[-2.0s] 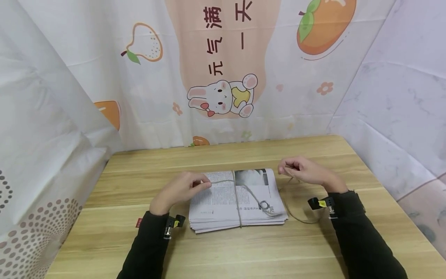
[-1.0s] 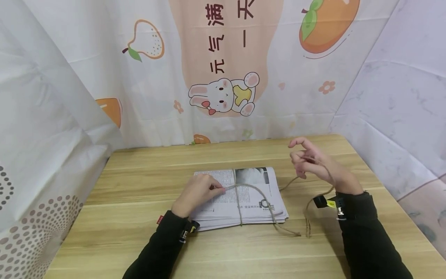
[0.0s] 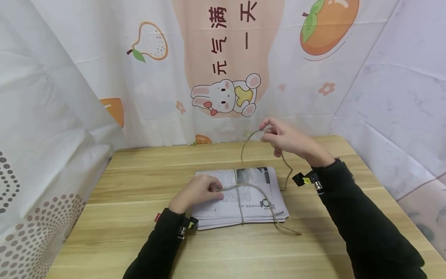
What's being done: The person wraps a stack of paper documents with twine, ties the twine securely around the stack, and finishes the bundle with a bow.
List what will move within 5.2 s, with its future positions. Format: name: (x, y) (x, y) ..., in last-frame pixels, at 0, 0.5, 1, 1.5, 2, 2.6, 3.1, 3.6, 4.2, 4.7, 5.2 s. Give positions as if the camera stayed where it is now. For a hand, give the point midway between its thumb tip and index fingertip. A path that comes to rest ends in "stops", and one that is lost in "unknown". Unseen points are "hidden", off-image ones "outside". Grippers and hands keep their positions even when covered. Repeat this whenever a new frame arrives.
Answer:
length of brown twine: (246, 184) (242, 184) (240, 183) (238, 183) (237, 184) (236, 182) (236, 184) (236, 184) (236, 184) stops
left hand: (227, 194) (226, 184) (226, 179) (224, 180) (222, 184) (218, 182) (215, 185) (220, 183) (213, 177) (224, 188) (222, 187)
right hand: (265, 134) (240, 152) (244, 166) (246, 192) (243, 190) stops

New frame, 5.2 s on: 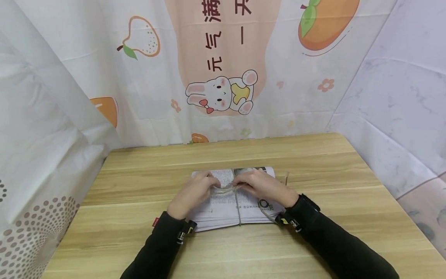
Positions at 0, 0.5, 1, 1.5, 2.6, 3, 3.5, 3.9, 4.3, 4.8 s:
left hand: (218, 187) (224, 188) (231, 183) (232, 181) (246, 212) (252, 218) (257, 220) (261, 220) (264, 223) (260, 236)
right hand: (239, 189) (239, 189) (237, 191) (243, 200) (254, 204) (255, 202) (254, 189) (257, 183) (255, 179) (255, 175)

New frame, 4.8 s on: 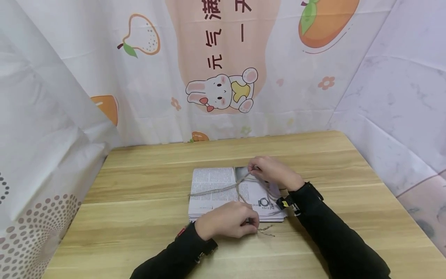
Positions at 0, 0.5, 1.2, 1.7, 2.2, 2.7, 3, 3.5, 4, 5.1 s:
length of brown twine: (238, 184) (238, 180) (238, 174) (238, 183) (239, 179) (237, 179) (239, 178) (241, 174) (242, 174) (231, 176)
left hand: (260, 233) (255, 229) (246, 198) (243, 211) (245, 199) (234, 201) (242, 217) (219, 201) (215, 191) (211, 181)
right hand: (255, 173) (259, 171) (262, 163) (258, 176) (248, 175) (251, 179) (253, 180) (255, 172) (257, 169) (244, 171)

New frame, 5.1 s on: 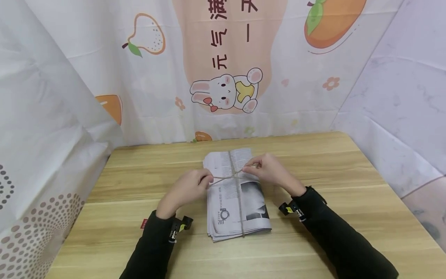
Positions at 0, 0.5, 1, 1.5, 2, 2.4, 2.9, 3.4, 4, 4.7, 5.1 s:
stack of folded newspapers: (235, 194) (235, 199) (234, 203) (238, 203) (237, 196) (237, 195) (238, 198) stops
length of brown twine: (235, 176) (232, 183) (231, 186) (232, 184) (233, 177) (235, 178) (236, 180) stops
left hand: (215, 181) (220, 176) (219, 175) (223, 172) (219, 170) (214, 177) (209, 180) (206, 181) (209, 175) (204, 171) (207, 173)
right hand: (247, 171) (243, 185) (245, 185) (247, 188) (252, 177) (263, 175) (266, 176) (278, 176) (279, 184) (279, 177) (281, 184)

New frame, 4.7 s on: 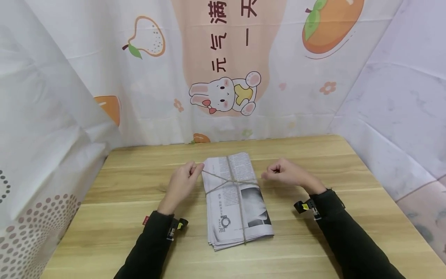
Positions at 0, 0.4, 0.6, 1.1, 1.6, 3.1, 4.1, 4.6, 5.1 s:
right hand: (276, 179) (277, 187) (276, 189) (276, 188) (272, 186) (268, 176) (270, 173) (272, 172) (268, 172)

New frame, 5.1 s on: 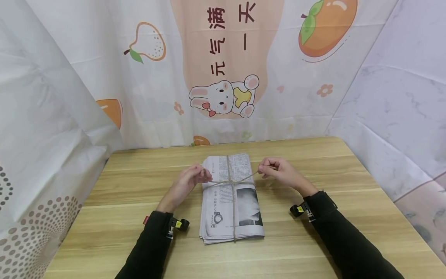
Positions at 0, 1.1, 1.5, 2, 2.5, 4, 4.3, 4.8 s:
left hand: (205, 174) (213, 176) (210, 173) (209, 176) (213, 174) (215, 171) (224, 177) (231, 182)
right hand: (267, 173) (269, 174) (269, 178) (261, 180) (256, 173) (243, 171) (243, 166) (240, 172)

